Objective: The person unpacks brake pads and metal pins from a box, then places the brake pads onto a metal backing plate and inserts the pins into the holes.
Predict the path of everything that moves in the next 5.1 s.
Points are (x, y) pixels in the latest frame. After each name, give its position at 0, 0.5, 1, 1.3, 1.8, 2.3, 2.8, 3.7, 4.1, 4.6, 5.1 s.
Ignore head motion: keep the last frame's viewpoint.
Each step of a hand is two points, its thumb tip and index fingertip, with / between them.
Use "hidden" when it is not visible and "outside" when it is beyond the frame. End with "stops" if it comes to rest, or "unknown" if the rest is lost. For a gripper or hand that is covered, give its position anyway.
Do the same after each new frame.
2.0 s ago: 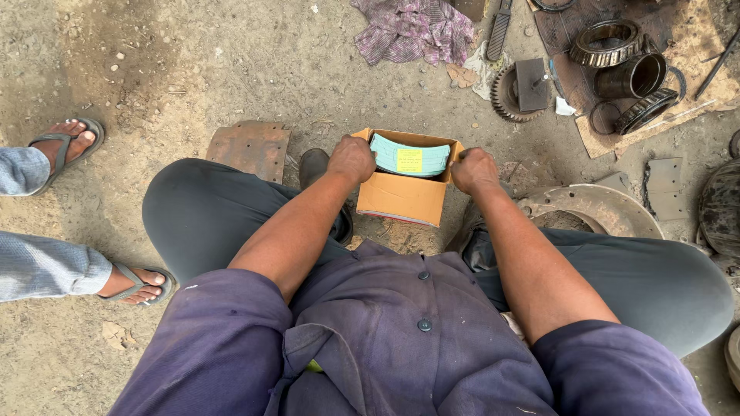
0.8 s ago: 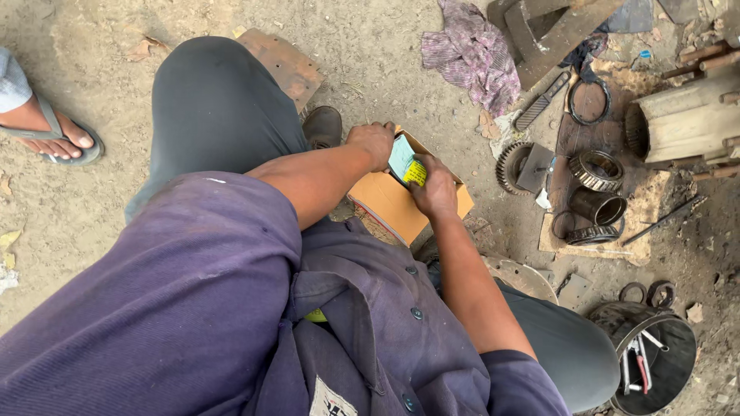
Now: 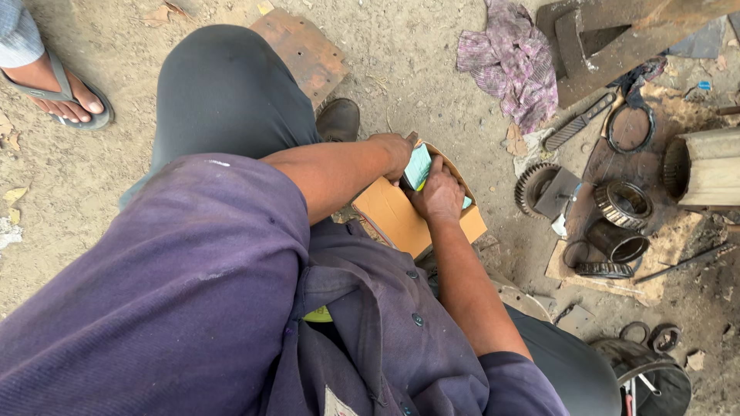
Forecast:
printed cardboard brake lining box: (414, 208) (412, 201) (559, 288) (486, 321) (419, 97) (383, 61) stops
stack of green-edged brake linings: (425, 173) (435, 174) (446, 210) (453, 234) (465, 278) (454, 282) (400, 248) (394, 233) (394, 233) (394, 232) (400, 227)
clear plastic wrapper with metal pins: hidden hidden hidden hidden (463, 276) (451, 278) (407, 247) (408, 237) (407, 234) (409, 232) (412, 227)
left hand: (391, 187)/(412, 130) (432, 136)/(410, 100) (527, 159)/(531, 143) (492, 178)/(489, 192) (384, 4)/outside (454, 190)/(439, 148) (411, 224)/(388, 225) (411, 223)/(397, 189) (413, 224)/(403, 187) (415, 228)/(403, 190) (415, 214)/(395, 180)
right hand: (403, 190)/(438, 163) (415, 191)/(446, 177) (582, 274)/(574, 243) (515, 303)/(509, 271) (462, 287)/(501, 302) (441, 282)/(479, 281) (401, 257)/(414, 241) (401, 246)/(424, 230) (406, 239)/(422, 235) (415, 240)/(419, 234) (409, 246)/(414, 235)

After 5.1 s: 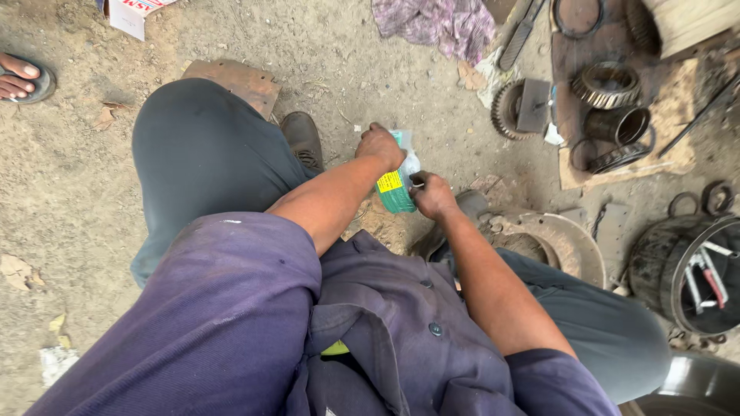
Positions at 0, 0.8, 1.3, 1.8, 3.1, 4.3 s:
stack of green-edged brake linings: (395, 177) (381, 180) (379, 194) (378, 191) (365, 178) (398, 169)
clear plastic wrapper with metal pins: (407, 171) (394, 175) (387, 190) (392, 187) (371, 175) (390, 192)
left hand: (403, 156)/(370, 134) (396, 174)/(366, 131) (386, 187)/(361, 143) (388, 187)/(365, 143) (370, 174)/(363, 148) (413, 155)/(387, 115)
right hand: (412, 192)/(414, 179) (392, 180)/(400, 190) (388, 180)/(383, 195) (386, 197)/(390, 196) (358, 201)/(382, 188) (401, 220)/(401, 211)

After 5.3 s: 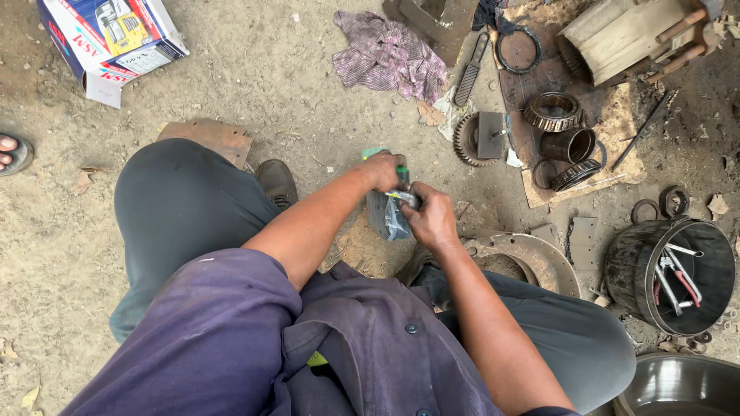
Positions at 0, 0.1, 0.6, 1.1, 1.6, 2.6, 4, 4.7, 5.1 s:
stack of green-edged brake linings: (387, 196) (386, 192) (377, 184) (376, 185) (373, 196) (368, 210) (378, 184) (358, 206) (360, 178)
clear plastic wrapper with metal pins: (394, 208) (393, 202) (379, 187) (380, 193) (370, 201) (369, 213) (364, 197) (352, 222) (359, 198)
left hand: (408, 184)/(402, 167) (406, 178)/(398, 162) (385, 172)/(375, 150) (366, 158)/(353, 142) (353, 191)/(366, 170) (354, 195)/(367, 174) (361, 163)/(368, 154) (360, 183)/(375, 169) (367, 182)/(379, 165)
right hand: (405, 206)/(411, 192) (403, 212)/(410, 192) (390, 202)/(392, 194) (381, 219)/(385, 219) (382, 219)/(389, 206) (376, 214)/(371, 204) (469, 242)/(472, 235) (383, 213)/(377, 198) (379, 205)/(374, 202)

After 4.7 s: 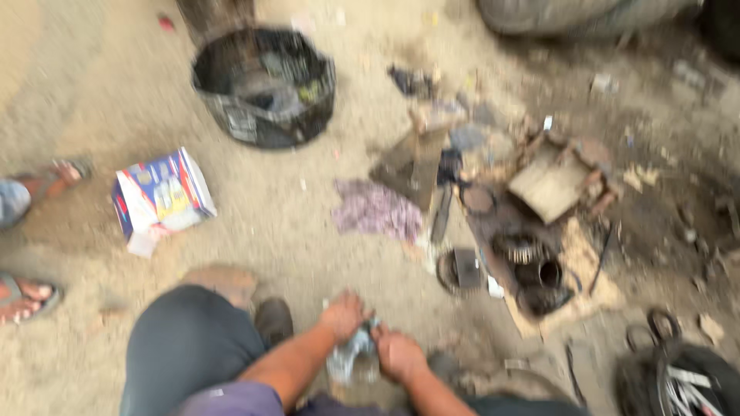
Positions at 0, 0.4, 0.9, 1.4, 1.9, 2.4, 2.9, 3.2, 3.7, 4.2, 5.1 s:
stack of green-edged brake linings: (356, 339) (358, 312) (368, 339) (378, 341) (367, 339) (375, 338) (379, 339) (379, 343) (372, 349) (378, 345) (383, 307)
clear plastic wrapper with metal pins: (350, 356) (357, 332) (354, 357) (373, 358) (362, 354) (372, 352) (376, 353) (374, 353) (361, 369) (362, 370) (374, 303)
left hand: (358, 317)/(370, 303) (364, 316)/(374, 299) (362, 333)/(376, 323) (361, 345)/(377, 323) (353, 341)/(373, 327) (355, 337)/(376, 326) (352, 342)/(374, 318) (352, 341)/(376, 320) (352, 342)/(369, 327) (351, 348)/(369, 327) (360, 344)/(379, 327)
right hand: (380, 343)/(373, 329) (376, 337)/(371, 335) (384, 371)/(378, 362) (388, 360)/(401, 353) (384, 349)/(403, 333) (407, 346)/(405, 340) (404, 352)/(403, 355) (401, 358)/(397, 355) (397, 362)/(397, 353) (408, 347)/(404, 342) (405, 323)/(396, 321)

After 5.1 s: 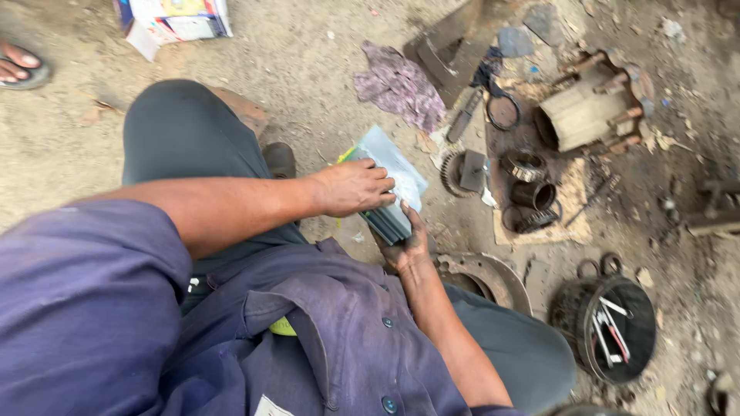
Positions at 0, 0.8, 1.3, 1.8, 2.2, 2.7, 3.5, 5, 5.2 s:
stack of green-edged brake linings: (384, 187) (372, 210) (366, 218) (364, 217) (358, 214) (362, 214) (359, 222) (369, 222) (367, 223)
clear plastic wrapper with metal pins: (382, 179) (382, 208) (382, 217) (372, 210) (357, 201) (367, 199) (376, 198) (381, 201) (378, 196)
left hand: (362, 211)/(386, 201) (365, 211)/(359, 194) (370, 213)/(357, 195) (358, 196)/(351, 186) (334, 182)/(327, 177) (357, 208)/(341, 191) (350, 205)/(355, 185) (372, 178)/(360, 184) (372, 172)/(361, 181)
right hand: (405, 206)/(392, 204) (369, 226)/(385, 199) (350, 233)/(382, 207) (353, 236)/(381, 220) (352, 236)/(380, 221) (351, 224)/(387, 220) (356, 219)/(386, 221) (364, 226)/(390, 227) (368, 223)/(391, 226)

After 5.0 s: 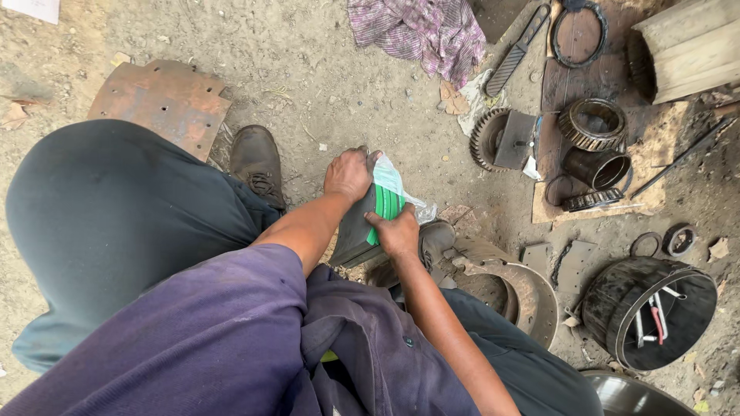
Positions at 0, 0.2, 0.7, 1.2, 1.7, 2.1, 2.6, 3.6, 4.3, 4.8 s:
stack of green-edged brake linings: (375, 208) (372, 209) (381, 230) (384, 221) (494, 201) (530, 227) (518, 213) (508, 250) stops
clear plastic wrapper with metal pins: (391, 180) (387, 173) (364, 172) (372, 173) (350, 118) (352, 127) (355, 106) (409, 120) (382, 113) (384, 179)
left hand: (379, 153)/(366, 158) (380, 143)/(368, 153) (358, 125)/(352, 132) (369, 162)/(341, 159) (338, 96)/(319, 101) (341, 102)/(325, 111) (348, 81)/(335, 91) (398, 71)/(401, 96) (414, 152)/(403, 119) (354, 170)/(418, 136)
right hand: (368, 214)/(402, 210) (373, 210)/(402, 209) (380, 246)/(411, 225) (387, 249)/(421, 223) (496, 215)/(536, 214) (528, 232)/(560, 250) (514, 217)/(533, 216) (423, 191)/(436, 156) (392, 162)/(409, 137) (403, 189)/(413, 163)

